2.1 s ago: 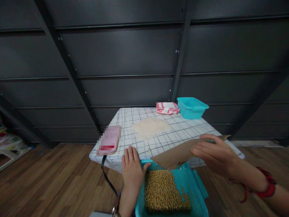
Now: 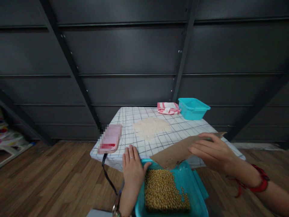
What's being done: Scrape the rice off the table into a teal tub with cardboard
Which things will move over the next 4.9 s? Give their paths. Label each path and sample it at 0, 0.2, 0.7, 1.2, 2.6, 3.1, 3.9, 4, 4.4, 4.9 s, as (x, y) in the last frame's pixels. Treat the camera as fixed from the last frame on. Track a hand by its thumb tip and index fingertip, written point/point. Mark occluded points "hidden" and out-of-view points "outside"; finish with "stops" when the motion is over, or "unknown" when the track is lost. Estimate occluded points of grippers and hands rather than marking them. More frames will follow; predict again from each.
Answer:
brown cardboard strip: (185, 150) (187, 150) (179, 134) (166, 111) (157, 110) (151, 107) (157, 112) (158, 114) (162, 116) (168, 125)
right hand: (200, 150)/(189, 154) (204, 148)/(191, 152) (188, 135)/(177, 137) (171, 108)/(164, 108) (157, 108)/(154, 108) (149, 105)/(147, 105) (159, 108)/(153, 109) (161, 110)/(154, 112) (167, 113)/(158, 116) (173, 122)/(165, 125)

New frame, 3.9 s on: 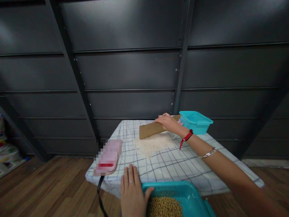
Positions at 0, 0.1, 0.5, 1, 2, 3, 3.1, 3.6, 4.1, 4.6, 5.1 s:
brown cardboard strip: (159, 127) (160, 129) (164, 132) (171, 143) (189, 156) (196, 178) (195, 175) (162, 133) (158, 133) (160, 132) (160, 134)
right hand: (161, 123)/(154, 124) (163, 125)/(156, 127) (169, 130)/(160, 132) (176, 140)/(168, 143) (201, 158)/(187, 159) (218, 177)/(205, 182) (216, 173)/(202, 179) (165, 130)/(158, 130) (158, 129)/(153, 131) (162, 129)/(157, 131) (160, 132)/(156, 135)

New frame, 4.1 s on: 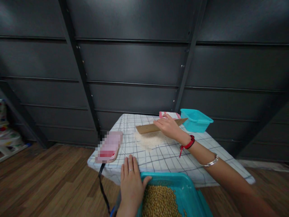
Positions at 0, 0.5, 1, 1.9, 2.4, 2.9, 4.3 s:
brown cardboard strip: (159, 127) (162, 126) (161, 128) (166, 132) (170, 137) (182, 145) (196, 166)
right hand: (160, 123)/(155, 125) (164, 123)/(158, 125) (161, 126)/(157, 129) (168, 130)/(162, 132) (174, 134)/(166, 137) (191, 142)/(178, 145) (212, 163)/(203, 168)

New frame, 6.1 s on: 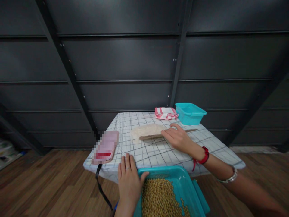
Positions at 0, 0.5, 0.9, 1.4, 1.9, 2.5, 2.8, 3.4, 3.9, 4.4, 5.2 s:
brown cardboard strip: (166, 135) (165, 122) (170, 125) (167, 133) (177, 123) (182, 121) (181, 125) (183, 123) (182, 126) (183, 127) (188, 132)
right hand: (168, 133)/(161, 134) (167, 118)/(161, 117) (172, 121)/(164, 122) (171, 132)/(165, 134) (180, 120)/(172, 121) (186, 120)/(177, 119) (183, 123)/(175, 122) (185, 121)/(177, 119) (184, 120)/(178, 121) (185, 121)/(178, 122) (193, 126)/(184, 128)

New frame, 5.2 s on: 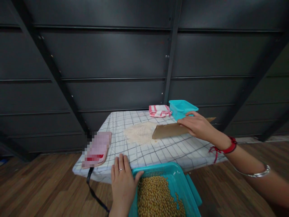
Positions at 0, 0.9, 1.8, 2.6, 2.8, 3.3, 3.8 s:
brown cardboard strip: (181, 129) (185, 139) (185, 141) (181, 161) (185, 153) (188, 124) (167, 124)
right hand: (184, 123)/(176, 125) (193, 136)/(181, 137) (193, 137)/(182, 138) (193, 156)/(195, 167) (200, 147)/(191, 152) (185, 120)/(183, 119) (163, 116)/(163, 118)

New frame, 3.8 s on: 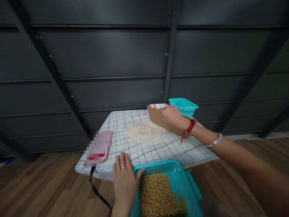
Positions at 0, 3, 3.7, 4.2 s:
brown cardboard strip: (167, 122) (141, 124) (157, 118) (166, 121)
pile of white rice: (145, 131) (135, 136) stops
right hand: (164, 114)/(163, 116) (125, 114)/(125, 109) (156, 114)/(153, 113) (166, 117)/(161, 116)

